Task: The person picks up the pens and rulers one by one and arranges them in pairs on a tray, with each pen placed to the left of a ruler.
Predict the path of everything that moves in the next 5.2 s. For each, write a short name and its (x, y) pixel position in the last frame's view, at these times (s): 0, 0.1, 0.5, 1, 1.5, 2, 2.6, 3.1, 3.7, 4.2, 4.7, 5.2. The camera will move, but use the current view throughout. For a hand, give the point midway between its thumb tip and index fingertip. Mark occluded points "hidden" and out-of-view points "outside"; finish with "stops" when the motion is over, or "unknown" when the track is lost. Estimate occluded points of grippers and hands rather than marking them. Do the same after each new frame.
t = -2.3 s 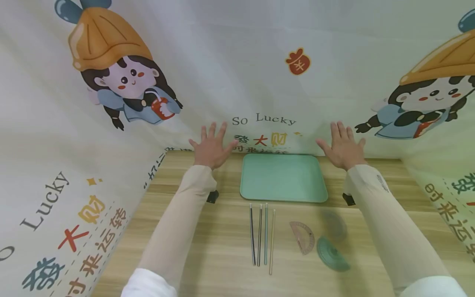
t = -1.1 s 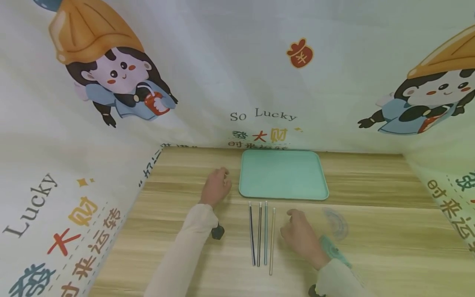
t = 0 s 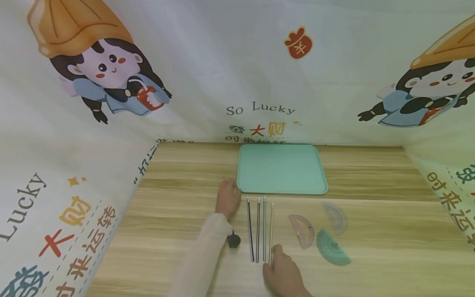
yellow pencil: (272, 235) (272, 235) (271, 235) (270, 235) (271, 235) (270, 234) (272, 234) (270, 234) (269, 233) (267, 228) (264, 215) (262, 204)
right hand: (261, 250) (260, 250) (261, 251) (261, 255) (264, 252) (263, 253) (264, 252) (265, 254) (264, 253) (262, 245) (259, 233) (256, 221)

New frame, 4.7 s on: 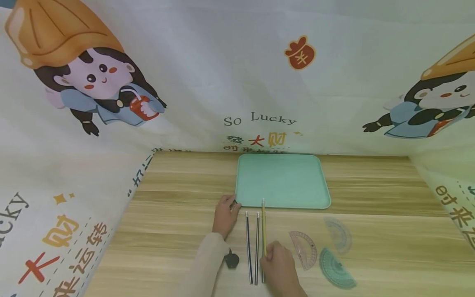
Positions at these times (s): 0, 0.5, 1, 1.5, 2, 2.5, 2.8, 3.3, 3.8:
yellow pencil: (264, 230) (261, 218) (255, 211) (255, 205) (255, 197) (254, 190) (252, 185) (249, 183) (247, 182)
right hand: (259, 250) (255, 237) (250, 227) (250, 219) (249, 213) (249, 205) (245, 198) (244, 196) (241, 193)

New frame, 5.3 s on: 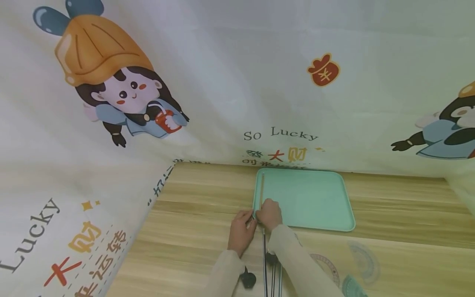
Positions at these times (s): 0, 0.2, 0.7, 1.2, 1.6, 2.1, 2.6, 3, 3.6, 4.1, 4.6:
right hand: (254, 209) (254, 209) (252, 209) (253, 207) (250, 207) (256, 211) (258, 218) (264, 224) (275, 234) (284, 243) (294, 247)

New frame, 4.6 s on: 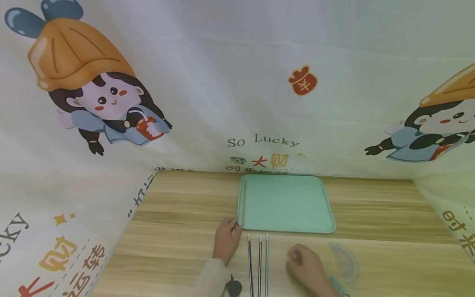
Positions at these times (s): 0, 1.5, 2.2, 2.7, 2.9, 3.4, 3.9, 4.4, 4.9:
right hand: (279, 250) (294, 261) (297, 261) (300, 260) (300, 260) (300, 263) (300, 265) (298, 266) (296, 264)

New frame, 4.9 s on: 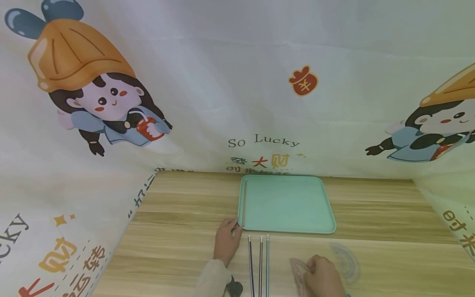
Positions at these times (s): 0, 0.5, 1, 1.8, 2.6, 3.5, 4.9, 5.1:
pink protractor: (301, 275) (298, 270) (295, 265) (289, 257) (282, 247) (277, 240) (266, 226) (265, 222)
right hand: (297, 265) (296, 258) (294, 253) (289, 245) (281, 239) (276, 234) (266, 221) (265, 218)

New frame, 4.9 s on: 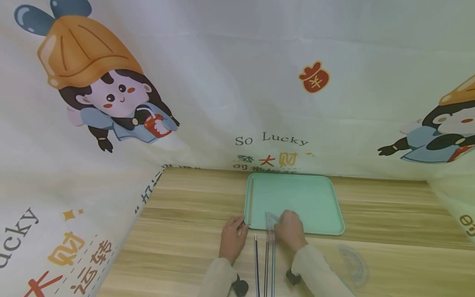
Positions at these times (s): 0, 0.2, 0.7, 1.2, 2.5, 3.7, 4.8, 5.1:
pink protractor: (272, 225) (272, 222) (269, 216) (269, 210) (261, 203) stops
right hand: (273, 221) (271, 218) (269, 212) (268, 206) (260, 197) stops

